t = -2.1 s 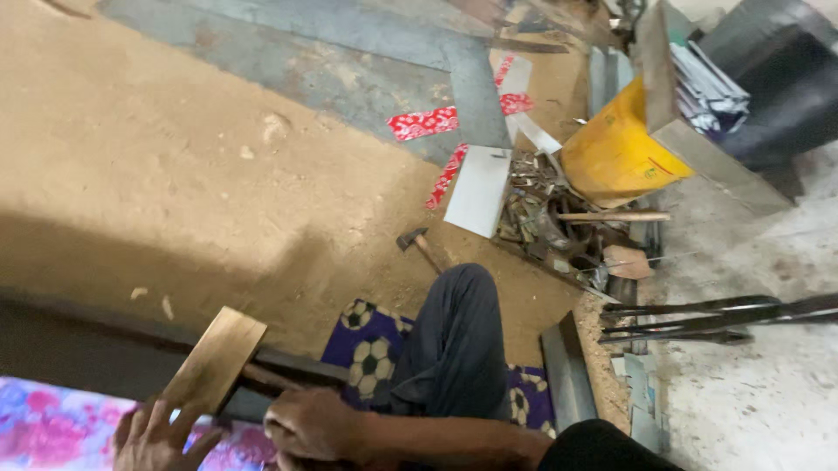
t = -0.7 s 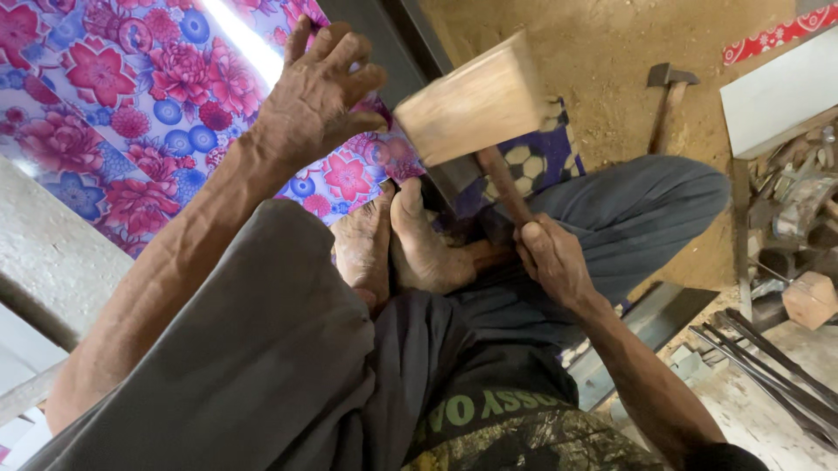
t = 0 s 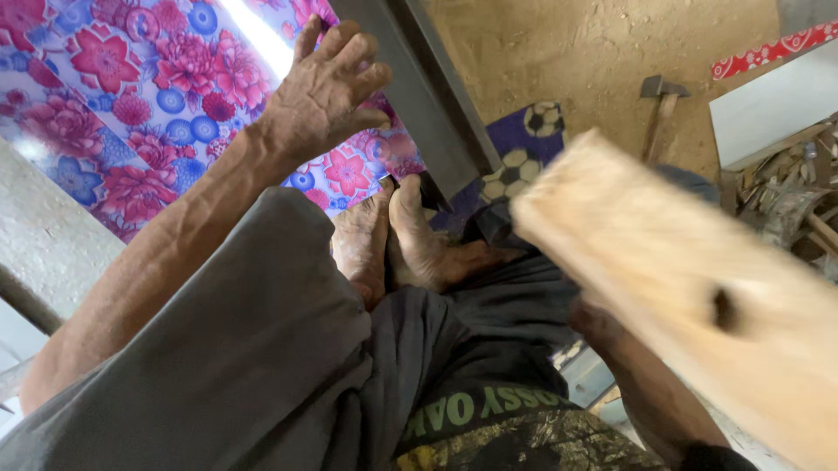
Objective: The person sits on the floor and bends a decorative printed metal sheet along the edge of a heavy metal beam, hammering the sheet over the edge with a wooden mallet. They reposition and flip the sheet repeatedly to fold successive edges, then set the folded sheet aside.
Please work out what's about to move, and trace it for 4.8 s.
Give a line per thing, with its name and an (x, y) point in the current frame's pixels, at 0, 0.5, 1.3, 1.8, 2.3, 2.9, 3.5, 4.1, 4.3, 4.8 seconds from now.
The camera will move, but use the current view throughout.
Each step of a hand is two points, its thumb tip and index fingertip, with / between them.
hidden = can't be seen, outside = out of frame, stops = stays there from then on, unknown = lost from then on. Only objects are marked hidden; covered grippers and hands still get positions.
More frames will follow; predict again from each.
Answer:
wooden mallet: (694, 301) (688, 267) (582, 88) (518, 128) (712, 110) (477, 150) (637, 113) (502, 11) outside outside
pink and blue floral metal sheet: (229, 85) (226, 87) (230, 85) (226, 89) (237, 96) (233, 82) (211, 76) (216, 85) (217, 81) (238, 94)
left hand: (382, 129)/(386, 77) (381, 130)/(380, 82) (385, 135)/(377, 86) (383, 135)/(377, 88) (380, 138)/(375, 91) (379, 137)/(375, 86) (386, 134)/(385, 78) (393, 80)/(365, 37) outside outside
right hand: (562, 268)/(553, 257) (571, 264)/(561, 246) (577, 214)/(551, 236) (554, 247)/(541, 244) (632, 246)/(607, 245) (538, 249)/(530, 276) (588, 270)/(568, 271) (485, 158)/(487, 163) (485, 102)/(482, 127) (454, 22)/(440, 54)

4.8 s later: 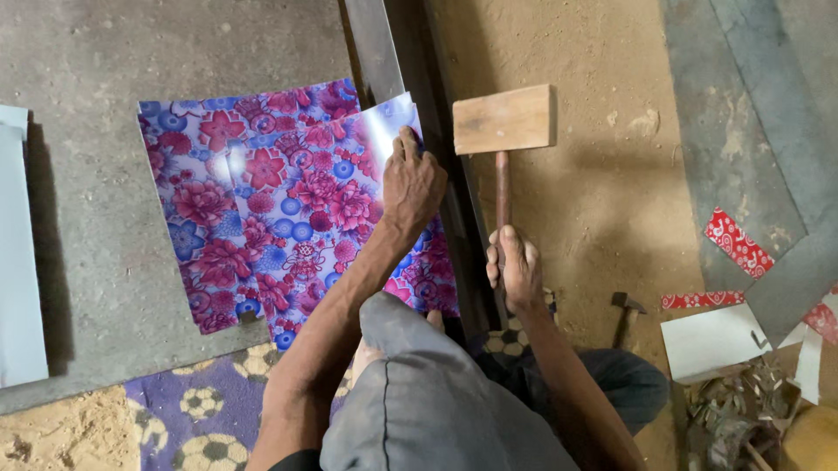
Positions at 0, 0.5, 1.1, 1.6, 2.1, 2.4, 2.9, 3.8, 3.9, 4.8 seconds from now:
wooden mallet: (503, 131) (466, 106) (501, 113) (465, 116) (614, 71) (470, 94) (500, 108) (491, 109) (588, 118) (587, 207)
left hand: (433, 167)/(423, 161) (433, 168)/(421, 161) (404, 110)/(396, 107) (404, 110)/(395, 111) (403, 108)/(399, 102) (403, 110)/(398, 106) (401, 107)/(394, 107) (403, 117)/(396, 102) (403, 116)/(394, 102) (424, 226)/(401, 148)
right hand: (511, 229)/(493, 242) (488, 200)/(477, 220) (510, 209)/(494, 227) (493, 206)/(478, 226) (546, 211)/(527, 212) (480, 213)/(491, 203) (509, 217)/(506, 234) (504, 193)/(489, 219) (541, 191)/(515, 204) (516, 252)/(518, 249)

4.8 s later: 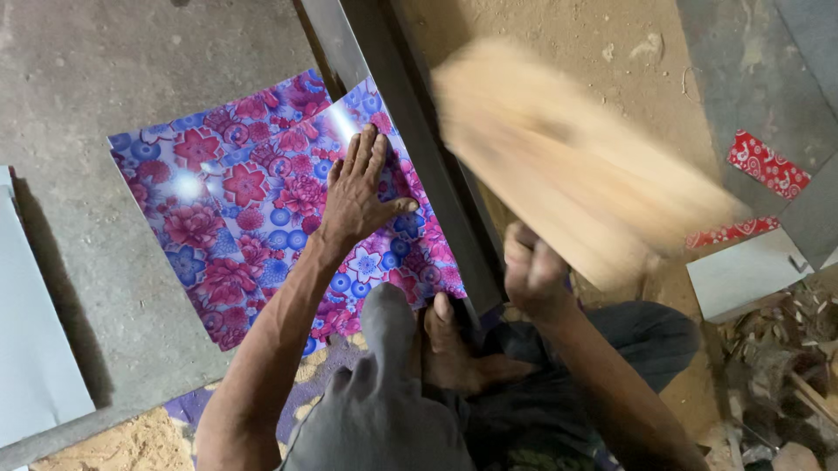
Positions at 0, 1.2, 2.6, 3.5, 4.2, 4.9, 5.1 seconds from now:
wooden mallet: (576, 170) (521, 217) (496, 170) (565, 278) (647, 233) (625, 219) (682, 188)
left hand: (417, 211)/(378, 133) (418, 214)/(385, 137) (422, 222)/(386, 146) (420, 224)/(385, 148) (423, 240)/(390, 160) stops
right hand: (505, 230)/(510, 225) (546, 315)/(550, 316) (528, 267)/(521, 255) (561, 340)/(549, 339) (607, 325)/(573, 328) (567, 304)/(544, 319) (615, 297)/(567, 309)

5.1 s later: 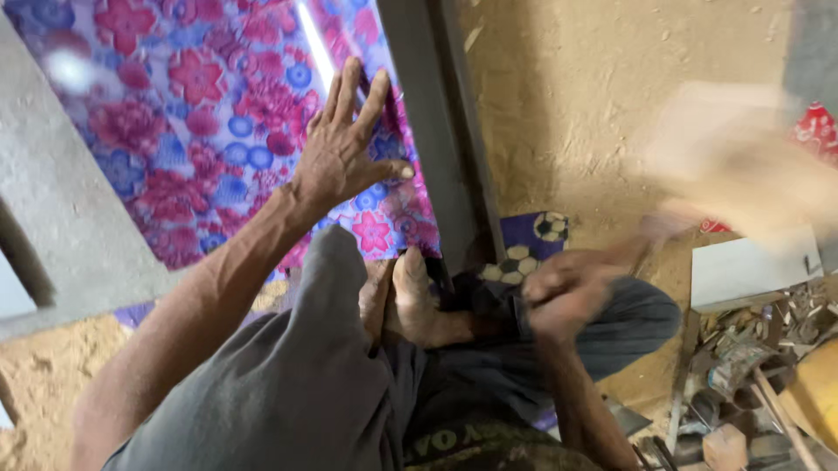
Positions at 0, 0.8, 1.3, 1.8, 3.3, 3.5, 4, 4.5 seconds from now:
wooden mallet: (733, 170) (602, 101) (810, 81) (766, 22) (464, 127) (462, 126) (486, 134) (486, 134)
pink and blue floral metal sheet: (288, 120) (286, 120) (287, 126) (286, 128) (321, 122) (366, 73) (384, 73) (412, 71)
left hand: (410, 182)/(380, 73) (413, 183)/(387, 71) (414, 182)/(385, 72) (413, 179)/(387, 71) (417, 167)/(421, 150) (425, 142)/(452, 111) (458, 191)/(470, 162) (439, 258)/(441, 235)
right hand: (610, 281)/(554, 283) (586, 201)/(553, 209) (620, 204)/(571, 199) (588, 150)/(547, 155) (468, 247)/(481, 248) (477, 251)/(489, 245) (481, 167)/(501, 113) (438, 134)/(429, 92)

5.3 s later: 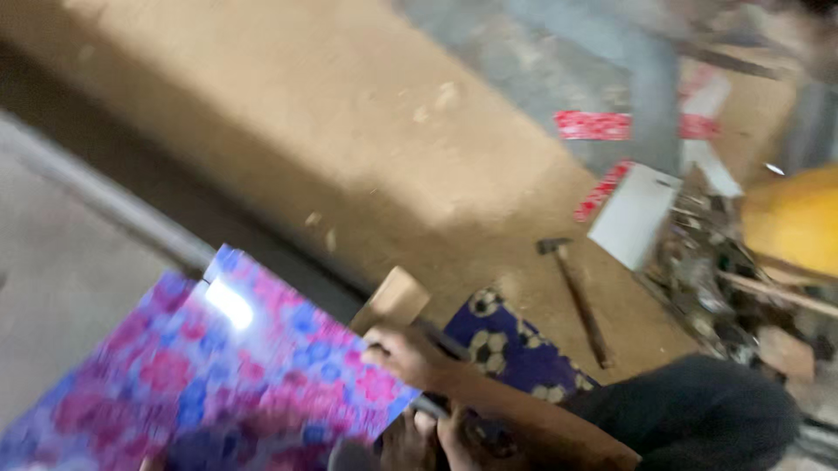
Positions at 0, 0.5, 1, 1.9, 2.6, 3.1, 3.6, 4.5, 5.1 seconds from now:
wooden mallet: (395, 304) (395, 304) (395, 304) (395, 304) (385, 309) (451, 328) (445, 348) (467, 355) (587, 313)
pink and blue floral metal sheet: (249, 373) (266, 404) (267, 406) (255, 408) (262, 407) (262, 411) (258, 409) (257, 418) (259, 420)
left hand: (170, 424)/(178, 416) outside (178, 459)/(148, 436) (374, 376)/(368, 352) (384, 379)/(377, 342) (385, 381)/(373, 356) stops
right hand: (365, 360)/(366, 352) (412, 386)/(407, 377) (396, 379)/(394, 374) (418, 395)/(417, 390) (436, 370)/(440, 346) (514, 392)/(519, 394) (517, 423)/(514, 414) (549, 403)/(553, 391) (592, 408)/(578, 398)

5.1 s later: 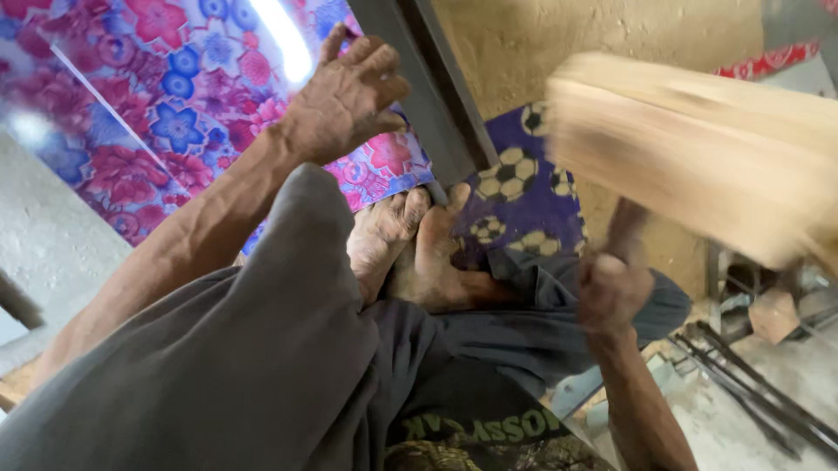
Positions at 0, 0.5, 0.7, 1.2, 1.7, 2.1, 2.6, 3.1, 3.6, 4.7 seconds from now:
wooden mallet: (687, 160) (784, 202) (603, 203) (531, 139) (481, 142) (485, 131) (545, 153) (769, 153) outside outside
pink and blue floral metal sheet: (242, 92) (243, 90) (244, 90) (240, 94) (238, 80) (243, 63) (249, 59) (251, 86) (272, 107) (272, 105)
left hand: (401, 131)/(402, 92) (397, 146)/(397, 98) (399, 143)/(397, 91) (396, 144)/(392, 92) (387, 134)/(384, 83) (385, 128)/(382, 73) (379, 126)/(378, 71) (402, 140)/(404, 87) outside outside
right hand: (606, 262)/(594, 248) (656, 278)/(621, 277) (543, 249)/(542, 261) (549, 240)/(532, 265) (519, 231)/(510, 258) (509, 231)/(500, 250) (545, 303)/(520, 301) (572, 250)/(565, 234) (482, 92)/(480, 117) (466, 26)/(457, 67)

